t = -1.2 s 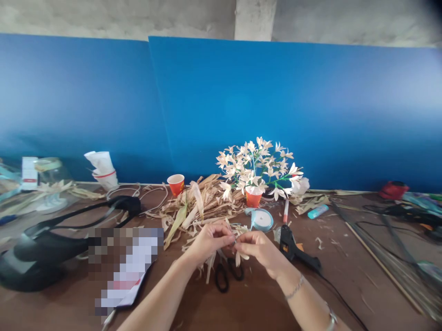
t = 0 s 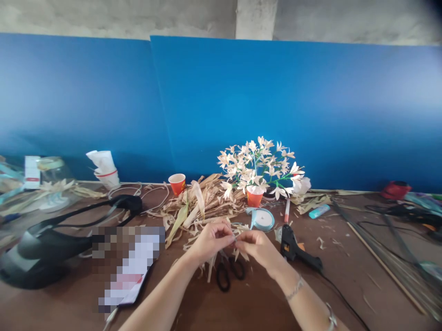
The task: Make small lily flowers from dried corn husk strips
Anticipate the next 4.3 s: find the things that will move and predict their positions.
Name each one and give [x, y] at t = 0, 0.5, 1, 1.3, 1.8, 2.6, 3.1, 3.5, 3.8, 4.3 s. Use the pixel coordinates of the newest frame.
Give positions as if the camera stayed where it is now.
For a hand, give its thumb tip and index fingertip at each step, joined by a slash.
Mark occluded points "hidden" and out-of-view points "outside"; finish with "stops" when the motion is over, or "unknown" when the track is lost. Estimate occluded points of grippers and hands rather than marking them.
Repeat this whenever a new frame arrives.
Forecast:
small corn husk lily on a stem: [239, 252] [239, 251] [240, 254] [238, 248] [240, 251] [236, 244] [238, 246] [236, 242] stops
left hand: [236, 239]/[233, 243] [235, 238]/[234, 239] [236, 238]/[232, 243] [235, 237]/[233, 240] [235, 237]/[234, 240] [238, 235]/[234, 240] [236, 235]/[231, 235] [233, 235]/[231, 234] [230, 233]/[236, 233] [236, 227]/[235, 230]
right hand: [234, 244]/[234, 246] [234, 241]/[234, 246] [236, 244]/[236, 246] [237, 240]/[236, 243] [235, 242]/[237, 248] [240, 235]/[238, 237] [236, 238]/[236, 239] [241, 233]/[238, 237] [241, 233]/[238, 236] [244, 231]/[239, 227]

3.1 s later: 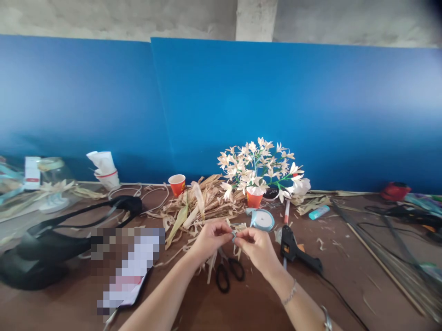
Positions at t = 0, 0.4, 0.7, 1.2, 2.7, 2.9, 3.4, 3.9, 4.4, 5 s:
small corn husk lily on a stem: [238, 247] [236, 243] [236, 244] [236, 244] [234, 246] [233, 244] [234, 244] [235, 242] [236, 235] [238, 227]
left hand: [235, 235]/[231, 236] [233, 236]/[231, 234] [230, 234]/[236, 234] [235, 228]/[235, 231] [239, 238]/[237, 245] [236, 234]/[236, 238] [235, 234]/[234, 237] [234, 235]/[238, 236] [234, 232]/[235, 235] [232, 232]/[232, 237]
right hand: [236, 239]/[236, 240] [241, 234]/[237, 238] [240, 234]/[238, 237] [244, 232]/[239, 228] [237, 234]/[234, 233] [239, 233]/[236, 237] [238, 232]/[236, 236] [239, 231]/[238, 236] [240, 233]/[237, 238] [312, 260]/[300, 246]

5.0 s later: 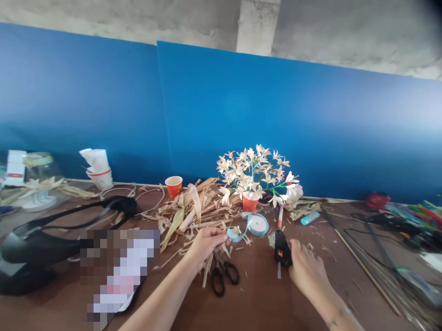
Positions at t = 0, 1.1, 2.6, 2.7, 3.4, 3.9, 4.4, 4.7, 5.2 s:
small corn husk lily on a stem: [235, 232] [228, 245] [233, 232] stops
black hot glue gun: [282, 250] [250, 245] stops
left hand: [229, 236]/[229, 241] [231, 237]/[230, 246] [231, 239]/[231, 247] stops
right hand: [303, 264]/[292, 251] [248, 250]/[250, 253] [249, 252]/[249, 252] [249, 252]/[249, 253] stops

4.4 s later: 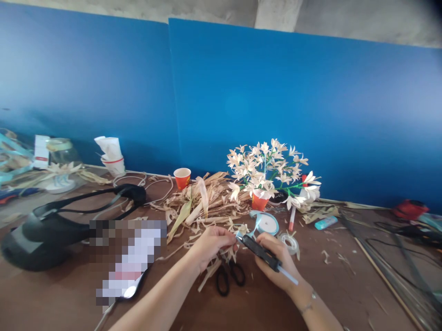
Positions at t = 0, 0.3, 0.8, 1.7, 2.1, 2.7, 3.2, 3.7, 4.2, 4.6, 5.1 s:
small corn husk lily on a stem: [242, 230] [242, 230] [242, 230] [240, 231] [242, 231] [241, 233] [238, 234] [237, 241] [243, 242] [244, 240] [237, 234]
black hot glue gun: [261, 252] [261, 251] [262, 251] [268, 264] [293, 253] [298, 260] stops
left hand: [238, 239]/[238, 249] [238, 240]/[238, 249] [238, 240]/[237, 250] [230, 238]/[232, 241] [234, 235]/[233, 242] [236, 234]/[235, 241] [230, 235]/[231, 242] [232, 240]/[231, 246] [237, 241]/[241, 246] [239, 237]/[246, 236] [233, 233]/[237, 232]
right hand: [261, 255]/[260, 257] [261, 254]/[259, 255] [260, 254]/[259, 255] [265, 262]/[265, 254] [305, 265]/[298, 249] [247, 246]/[242, 229] [248, 243]/[240, 240] [248, 239]/[242, 239] [249, 240]/[250, 243] [250, 246]/[251, 247] [245, 235]/[243, 235]

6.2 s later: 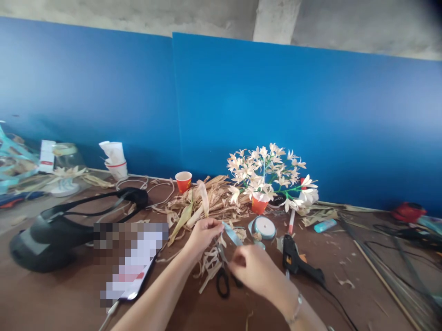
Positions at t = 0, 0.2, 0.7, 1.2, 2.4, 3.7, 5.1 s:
small corn husk lily on a stem: [221, 239] [221, 239] [219, 233] [216, 228] [226, 233] [234, 239] [236, 242]
light blue ribbon: [233, 235] [236, 238] [234, 232] [233, 225] [233, 220] [235, 222] [236, 230]
black-handled scissors: [225, 273] [225, 272] [233, 260] [248, 263] [247, 252] [242, 251] [244, 254]
left hand: [227, 225]/[223, 231] [226, 224]/[222, 230] [221, 221]/[221, 223] [215, 216]/[215, 216] [218, 224]/[217, 219] [225, 230]/[221, 221] [226, 236]/[227, 228]
right hand: [234, 263]/[235, 265] [232, 280]/[231, 266] [248, 268]/[237, 258] [243, 277]/[241, 259] [239, 256]/[236, 249] [231, 255]/[234, 252] [232, 266]/[234, 253]

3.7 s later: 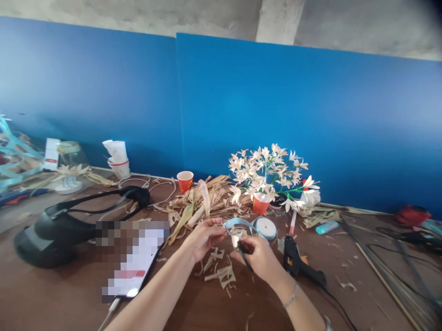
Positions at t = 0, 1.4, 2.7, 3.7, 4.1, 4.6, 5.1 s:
small corn husk lily on a stem: [235, 239] [237, 242] [242, 240] [239, 244] [237, 244] [237, 250] [239, 250]
light blue ribbon: [236, 222] [238, 230] [234, 236] [233, 238] [233, 231] [232, 234] [237, 234]
left hand: [226, 230]/[222, 221] [227, 235]/[229, 228] [227, 237]/[223, 236] [228, 239]/[227, 234] [231, 231]/[226, 234] [229, 236]/[227, 234] [231, 236]/[227, 234]
right hand: [231, 255]/[234, 252] [233, 266]/[235, 253] [238, 259]/[239, 257] [233, 264]/[237, 258] [229, 257]/[240, 252] [232, 260]/[235, 245] [232, 264]/[236, 247]

